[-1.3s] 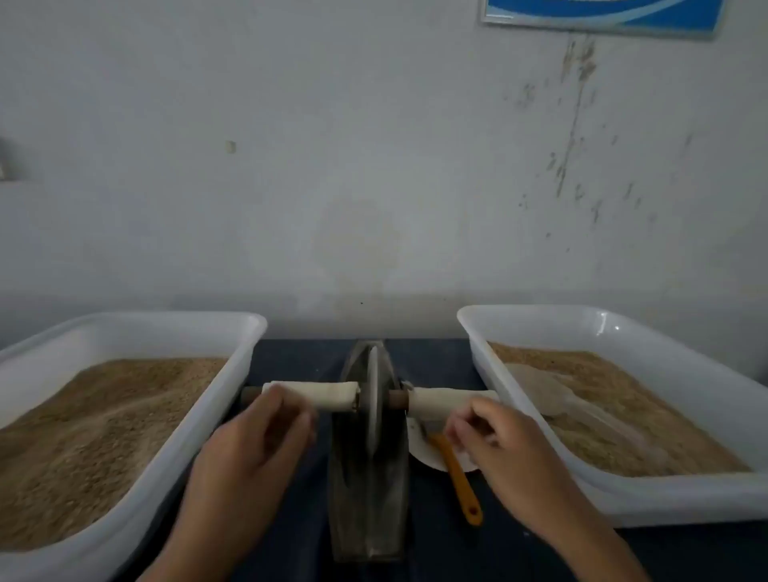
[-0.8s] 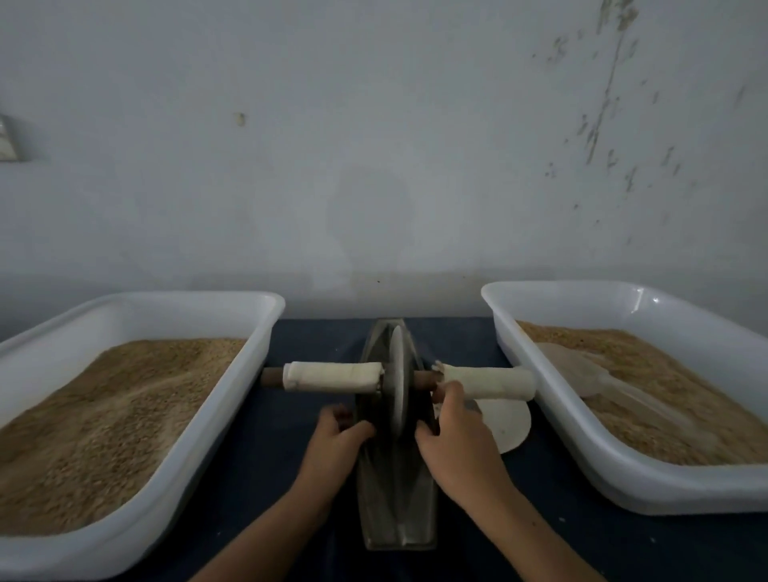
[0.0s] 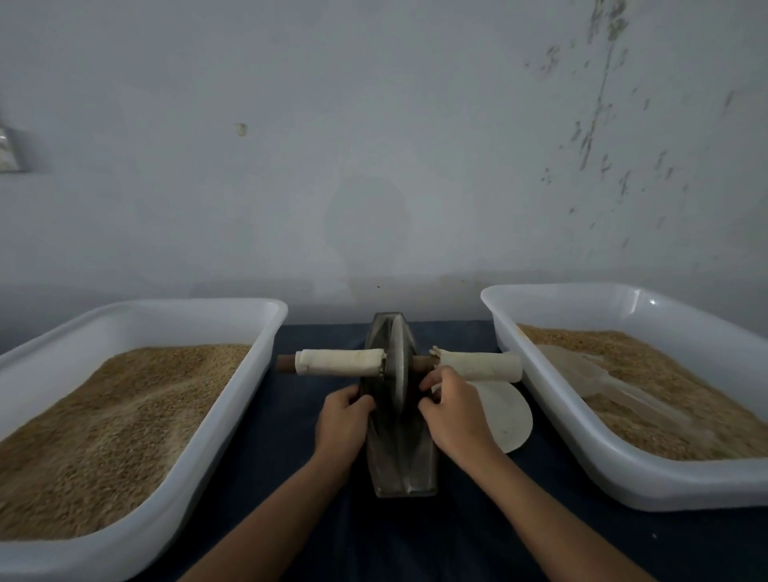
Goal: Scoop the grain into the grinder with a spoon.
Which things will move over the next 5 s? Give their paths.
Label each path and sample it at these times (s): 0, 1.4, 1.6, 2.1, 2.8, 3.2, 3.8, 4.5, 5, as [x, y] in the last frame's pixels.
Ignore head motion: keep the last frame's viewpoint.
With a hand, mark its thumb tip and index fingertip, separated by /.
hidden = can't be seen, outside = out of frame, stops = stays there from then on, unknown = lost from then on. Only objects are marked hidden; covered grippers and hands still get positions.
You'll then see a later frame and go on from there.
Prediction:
metal grinding wheel with white handles: [397, 364] [398, 364] [395, 362] [395, 363] [394, 364] [397, 364] [394, 358] [388, 350] [393, 338]
translucent plastic scoop: [606, 385] [606, 385] [601, 382] [603, 369] [549, 349] [560, 331] [574, 328] [523, 334] [480, 394]
left hand: [374, 403]/[388, 405] [373, 349]/[374, 315] [372, 361]/[371, 337] [376, 365]/[370, 345] [374, 367]/[366, 344] [378, 366]/[369, 347] [377, 365]/[363, 361] [368, 357]/[351, 359] [376, 347]/[353, 344]
right hand: [421, 397]/[419, 385] [605, 389]/[612, 368] [607, 396]/[613, 381] [611, 362]/[623, 357] [556, 359]/[548, 366] [575, 336]/[582, 345] [577, 330]/[602, 341] [541, 342]/[557, 347] [500, 406]/[508, 398]

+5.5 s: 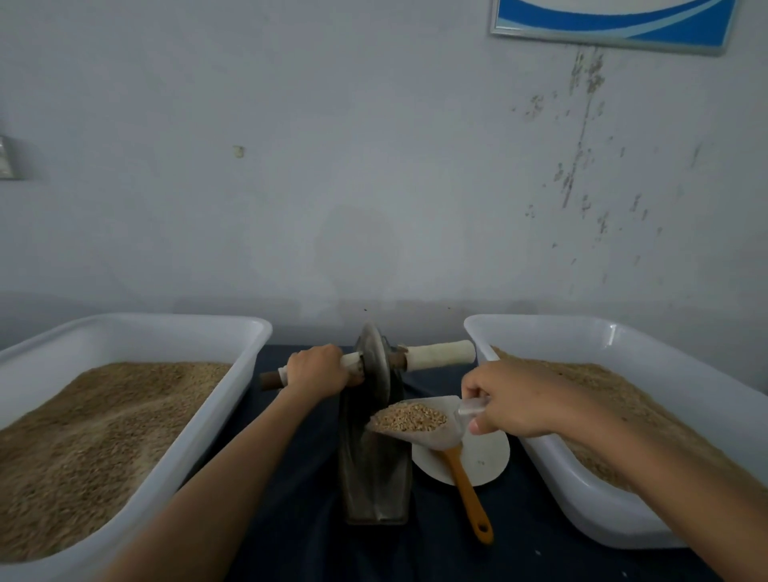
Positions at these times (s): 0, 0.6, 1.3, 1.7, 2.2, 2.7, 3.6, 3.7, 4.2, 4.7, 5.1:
translucent plastic scoop: [438, 422] [422, 397] [435, 394] [535, 357] [565, 409] [534, 383] [435, 404] [435, 407] [403, 389] [434, 393] [534, 354]
right hand: [461, 424]/[464, 413] [456, 362]/[461, 375] [469, 383]/[477, 391] [554, 364]/[568, 373] [584, 400]/[588, 402] [553, 394]/[553, 409] [467, 407]/[456, 396] [460, 409]/[452, 395] [435, 361]/[424, 373] [474, 389]/[456, 378] [552, 373]/[553, 371]

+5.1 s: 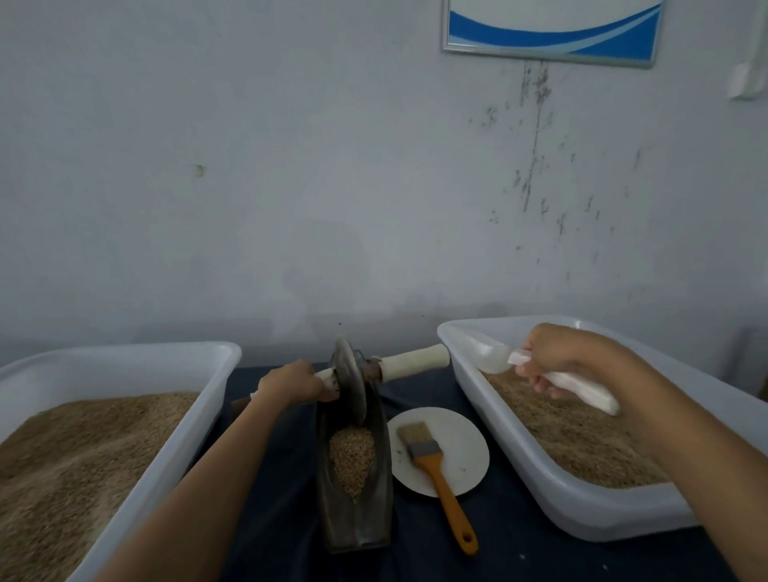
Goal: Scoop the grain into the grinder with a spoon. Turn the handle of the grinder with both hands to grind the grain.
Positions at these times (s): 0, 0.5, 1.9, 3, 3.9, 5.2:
metal grinding wheel with white handles: [350, 377] [350, 379] [355, 377] [349, 418] [355, 409] [355, 416]
translucent plastic scoop: [504, 358] [507, 388] [528, 414] stops
left hand: [338, 393]/[316, 388] [336, 393]/[317, 386] [339, 384]/[318, 380] [304, 433]/[311, 413] [310, 416]/[315, 400] [304, 441]/[305, 417]
right hand: [522, 375]/[524, 373] [522, 394]/[525, 404] [388, 376]/[397, 373] [406, 419]/[395, 411] [405, 412]/[393, 404] [404, 415]/[400, 416]

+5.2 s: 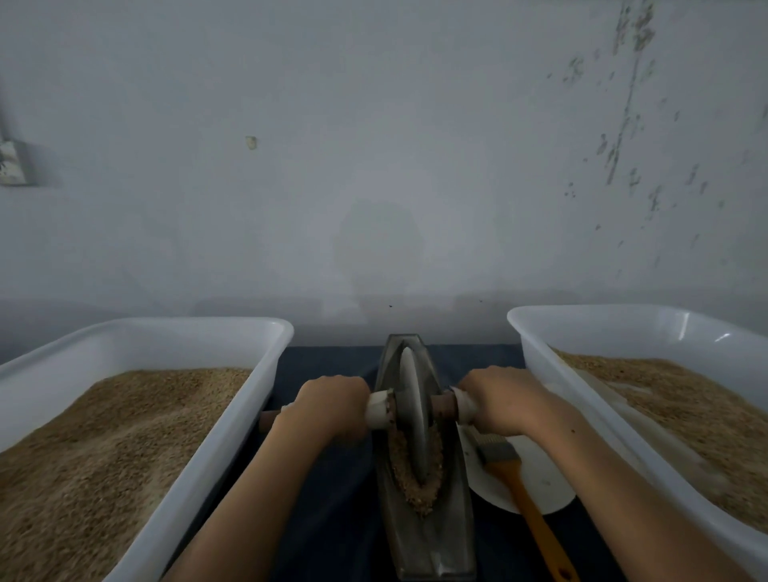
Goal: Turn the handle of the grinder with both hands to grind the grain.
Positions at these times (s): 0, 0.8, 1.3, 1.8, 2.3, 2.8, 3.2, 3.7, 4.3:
metal grinding wheel with white handles: [415, 408] [419, 406] [411, 390] [416, 406] [410, 389] [416, 405] [409, 388] [414, 405] [412, 396]
left hand: [359, 431]/[360, 404] [367, 416]/[367, 393] [369, 387]/[369, 375] [355, 432]/[366, 404] [357, 396]/[354, 378] [353, 429]/[360, 399] [363, 397]/[364, 379] [354, 429]/[361, 400] [356, 407]/[360, 383]
right hand: [474, 411]/[469, 412] [480, 433]/[472, 417] [456, 383]/[450, 381] [477, 438]/[475, 417] [457, 387]/[450, 373] [479, 419]/[467, 405] [454, 389]/[448, 375] [481, 418]/[468, 409] [471, 403]/[459, 390]

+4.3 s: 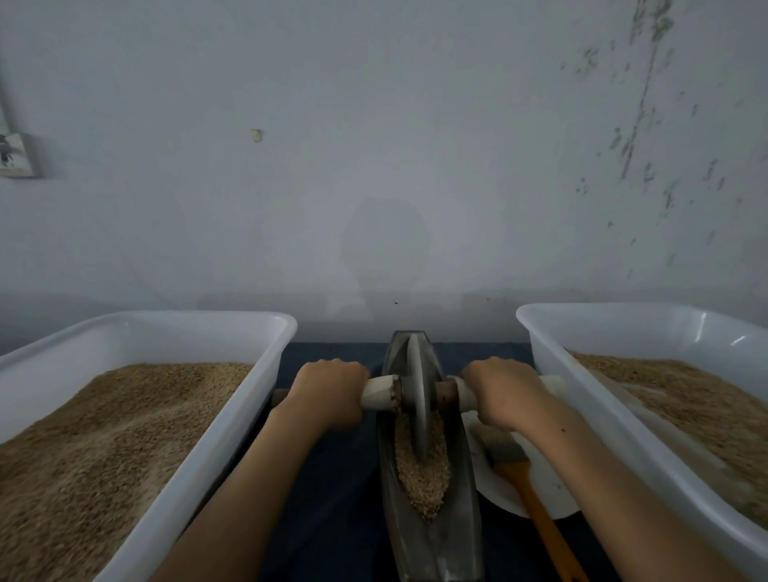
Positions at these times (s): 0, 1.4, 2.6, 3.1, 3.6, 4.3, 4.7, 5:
left hand: [360, 404]/[364, 379] [361, 399]/[361, 380] [358, 392]/[357, 373] [357, 424]/[362, 394] [361, 397]/[364, 375] [361, 386]/[360, 370] [359, 419]/[359, 387] [363, 399]/[362, 377]
right hand: [478, 402]/[466, 389] [474, 395]/[468, 391] [467, 391]/[456, 376] [483, 420]/[473, 409] [472, 391]/[462, 377] [460, 384]/[454, 373] [481, 410]/[470, 405] [465, 386]/[457, 381]

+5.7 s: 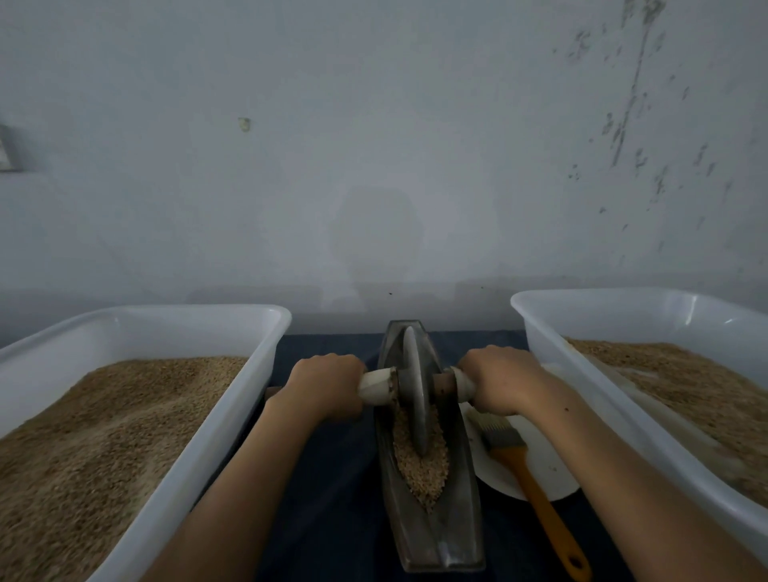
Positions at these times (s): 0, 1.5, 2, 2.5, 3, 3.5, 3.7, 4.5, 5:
left hand: [359, 403]/[361, 375] [358, 387]/[361, 368] [362, 375]/[363, 362] [354, 403]/[364, 378] [359, 374]/[361, 356] [357, 405]/[359, 378] [359, 389]/[361, 367] [358, 399]/[360, 372] [355, 388]/[357, 362]
right hand: [474, 388]/[464, 385] [469, 384]/[452, 376] [461, 379]/[449, 370] [470, 394]/[455, 386] [454, 375]/[450, 367] [470, 393]/[458, 389] [461, 377]/[451, 375] [467, 385]/[450, 379] [461, 379]/[450, 372]

